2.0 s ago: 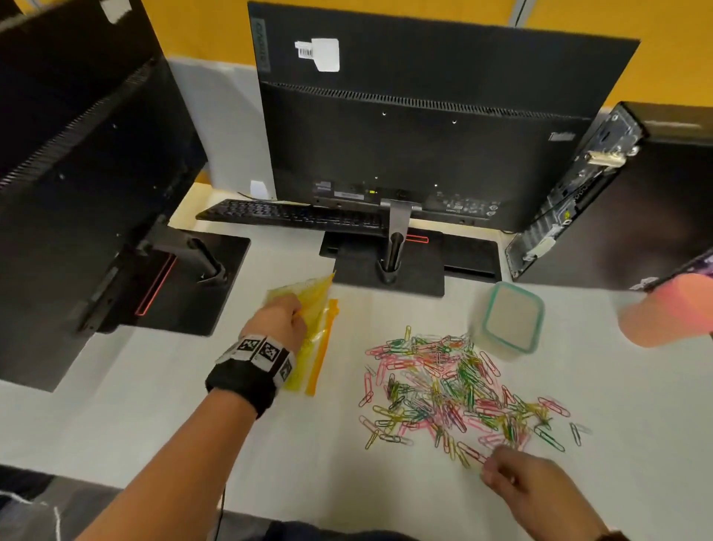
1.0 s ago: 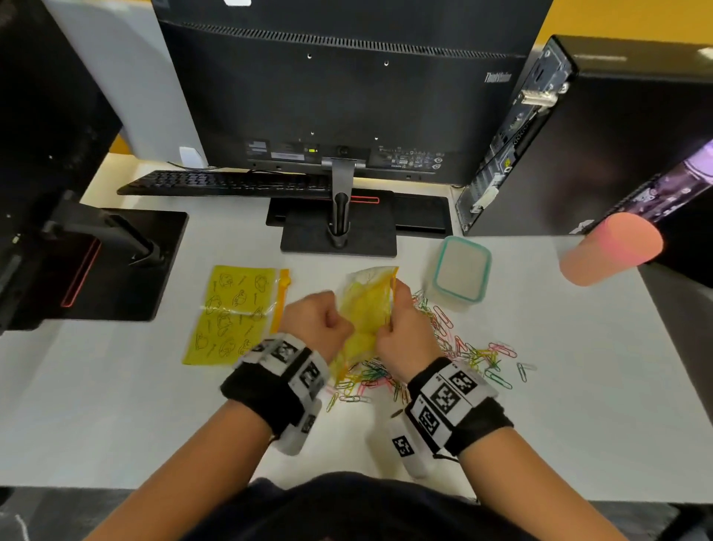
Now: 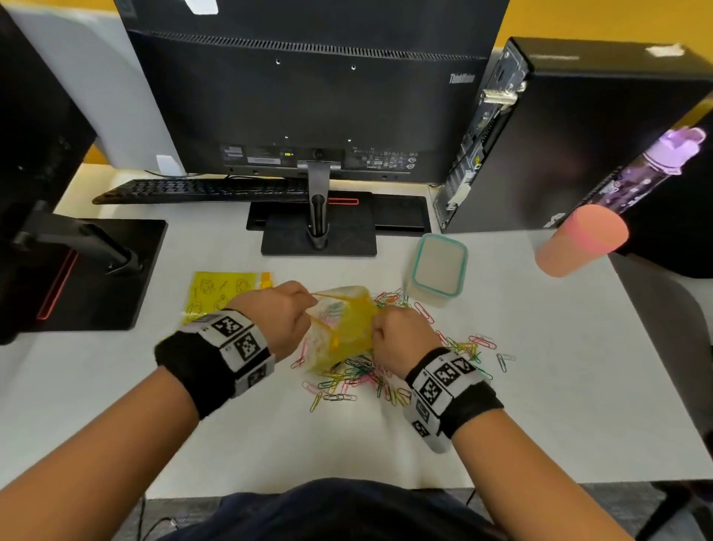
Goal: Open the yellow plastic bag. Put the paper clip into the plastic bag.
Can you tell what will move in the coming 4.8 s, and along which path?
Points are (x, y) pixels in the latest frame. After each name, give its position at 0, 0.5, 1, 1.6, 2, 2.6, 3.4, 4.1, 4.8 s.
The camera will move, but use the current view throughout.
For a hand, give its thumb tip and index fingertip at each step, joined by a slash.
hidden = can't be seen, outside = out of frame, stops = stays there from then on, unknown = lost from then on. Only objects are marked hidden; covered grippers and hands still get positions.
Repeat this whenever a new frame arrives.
yellow plastic zip bag: (341, 327) (330, 318) (315, 342) (347, 349) (343, 347) (332, 351) (328, 356) (323, 363) (327, 364)
bunch of colorful paper clips: (384, 363) (384, 363) (391, 343) (404, 353) (399, 344) (390, 341) stops
left hand: (311, 309)/(323, 298) (326, 338)/(305, 341) (315, 344)/(310, 344) (348, 343)/(342, 337) (338, 343)/(332, 339) (328, 351)/(323, 346) (322, 355)/(319, 353) (314, 366)/(307, 362) (318, 367)/(314, 363)
right hand: (382, 331)/(375, 341) (459, 372)/(489, 325) (435, 356)/(431, 346) (377, 316)/(390, 303) (419, 395)/(447, 332) (424, 344)/(417, 340) (465, 374)/(455, 362) (417, 351)/(420, 311) (430, 353)/(424, 349)

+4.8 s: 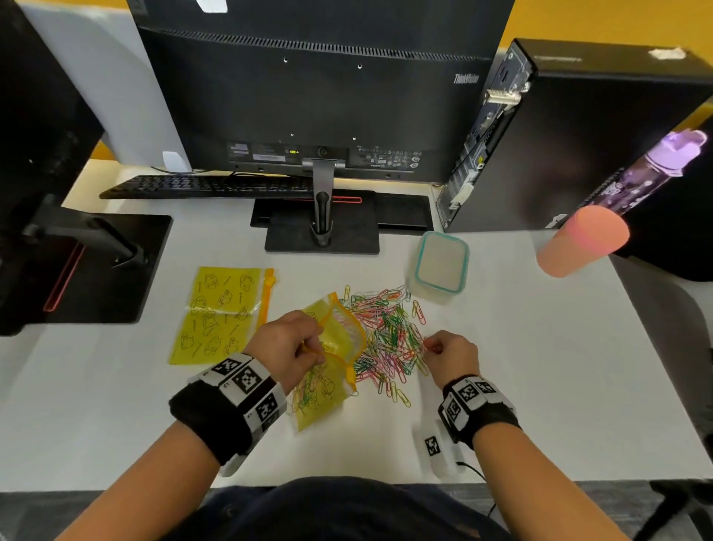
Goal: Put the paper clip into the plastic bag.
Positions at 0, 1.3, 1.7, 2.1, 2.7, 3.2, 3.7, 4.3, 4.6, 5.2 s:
yellow plastic zip bag: (330, 358) (332, 349) (337, 343) (337, 343) (332, 342) (340, 342) (331, 347) (337, 347) (338, 344) (324, 351)
bunch of colorful paper clips: (389, 340) (386, 337) (385, 338) (386, 339) (382, 340) (382, 350) (379, 343) (381, 345) (383, 346) (371, 337)
left hand: (321, 360)/(317, 357) (326, 355)/(321, 354) (333, 345)/(328, 343) (327, 345)/(326, 346) (321, 346)/(314, 344) (329, 346)/(325, 342) (320, 356)/(315, 355) (325, 350)/(322, 349) (325, 346)/(323, 345) (311, 355)/(307, 353)
right hand: (431, 350)/(425, 346) (418, 349)/(414, 345) (384, 327)/(384, 314) (404, 304)/(392, 299) (415, 341)/(406, 336) (388, 320)/(367, 308) (401, 343)/(389, 336) (379, 310)/(372, 304) (401, 340)/(413, 312) (401, 343)/(393, 335)

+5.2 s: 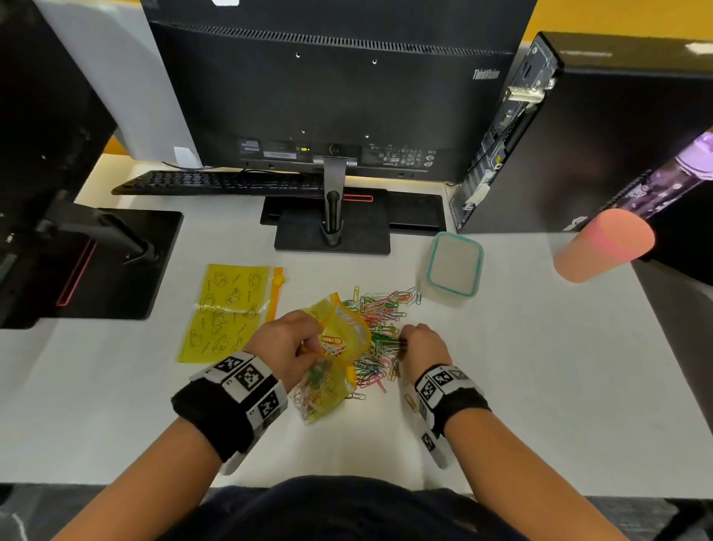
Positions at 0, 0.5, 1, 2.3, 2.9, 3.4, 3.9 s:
yellow plastic zip bag: (332, 356) (335, 350) (350, 347) (331, 336) (324, 341) (335, 338) (314, 341)
bunch of colorful paper clips: (380, 340) (389, 336) (393, 356) (382, 346) (371, 338) (375, 343) (363, 343)
left hand: (319, 359)/(315, 358) (323, 352)/(321, 351) (335, 352)/(332, 352) (312, 342)/(307, 343) (310, 347)/(305, 348) (324, 339)/(319, 338) (301, 346)/(293, 345)
right hand: (410, 347)/(402, 338) (410, 331)/(409, 322) (401, 303)/(382, 293) (421, 384)/(446, 341) (405, 350)/(394, 344) (362, 307)/(360, 297) (364, 397)/(379, 323)

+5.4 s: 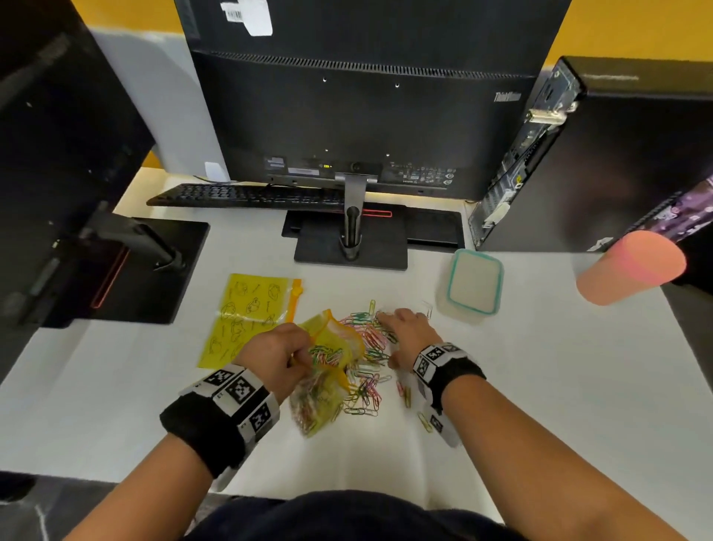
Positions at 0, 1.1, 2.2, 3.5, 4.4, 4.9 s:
yellow plastic zip bag: (325, 368) (339, 354) (315, 362) (296, 360) (318, 355) (292, 370)
bunch of colorful paper clips: (370, 357) (381, 369) (360, 366) (350, 369) (353, 379) (339, 372)
left hand: (305, 369)/(303, 373) (320, 356)/(320, 356) (298, 367)/(294, 364) (280, 366)/(277, 363) (306, 358)/(303, 353) (276, 375)/(268, 371)
right hand: (393, 364)/(380, 315) (406, 329)/(399, 301) (383, 380)/(373, 343) (369, 349)/(351, 328) (341, 329)/(329, 316) (360, 369)/(337, 344)

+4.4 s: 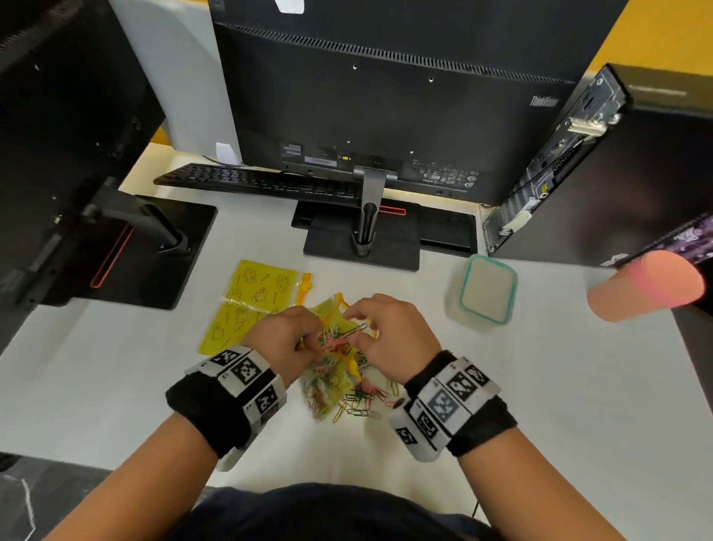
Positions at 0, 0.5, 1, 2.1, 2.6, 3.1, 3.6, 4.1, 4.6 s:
yellow plastic zip bag: (330, 357) (301, 370) (318, 360) (309, 357) (307, 355) (325, 355) (288, 362) (249, 367) (316, 358)
bunch of colorful paper clips: (365, 385) (345, 372) (373, 365) (356, 370) (369, 370) (370, 376) (370, 376) (379, 359) (373, 398)
left hand: (316, 358)/(316, 355) (283, 373)/(278, 370) (299, 363)/(297, 363) (289, 360)/(289, 359) (287, 355)/(285, 353) (307, 356)/(306, 349) (267, 369)/(264, 362) (233, 374)/(224, 365) (299, 365)/(296, 364)
right hand: (354, 332)/(343, 316) (366, 370)/(344, 343) (393, 330)/(382, 326) (377, 354)/(354, 328) (399, 337)/(385, 330) (407, 360)/(400, 334) (411, 374)/(402, 374) (320, 383)/(306, 347) (378, 334)/(373, 297)

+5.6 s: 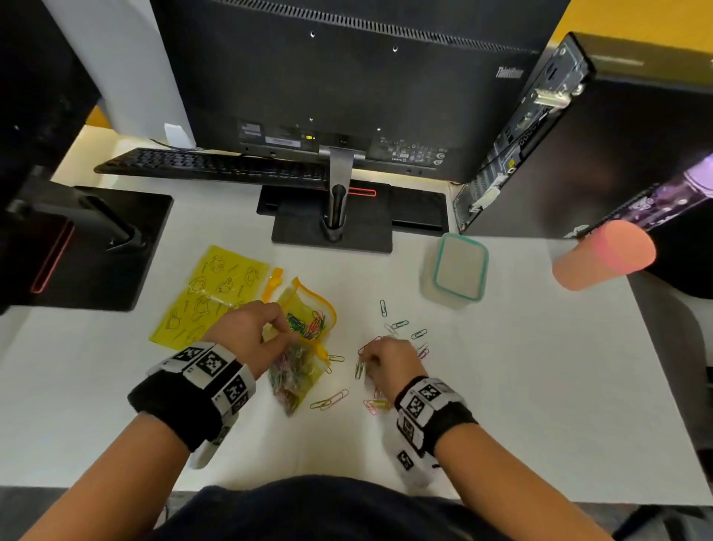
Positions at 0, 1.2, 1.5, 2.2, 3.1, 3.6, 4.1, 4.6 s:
yellow plastic zip bag: (300, 345) (307, 351) (308, 353) (304, 358) (305, 364) stops
bunch of colorful paper clips: (377, 368) (381, 359) (367, 358) (380, 359) (365, 367) (355, 375) (364, 385) (366, 385)
left hand: (297, 333)/(285, 339) (294, 337)/(305, 315) (299, 341)/(307, 312) (291, 347)/(299, 316) (292, 351)/(300, 320) stops
right hand: (377, 362)/(360, 358) (409, 354)/(398, 345) (340, 324)/(333, 308) (405, 377)/(391, 343) (382, 334)/(376, 296) (369, 376)/(354, 357) (379, 333)/(369, 332) (395, 411)/(405, 355)

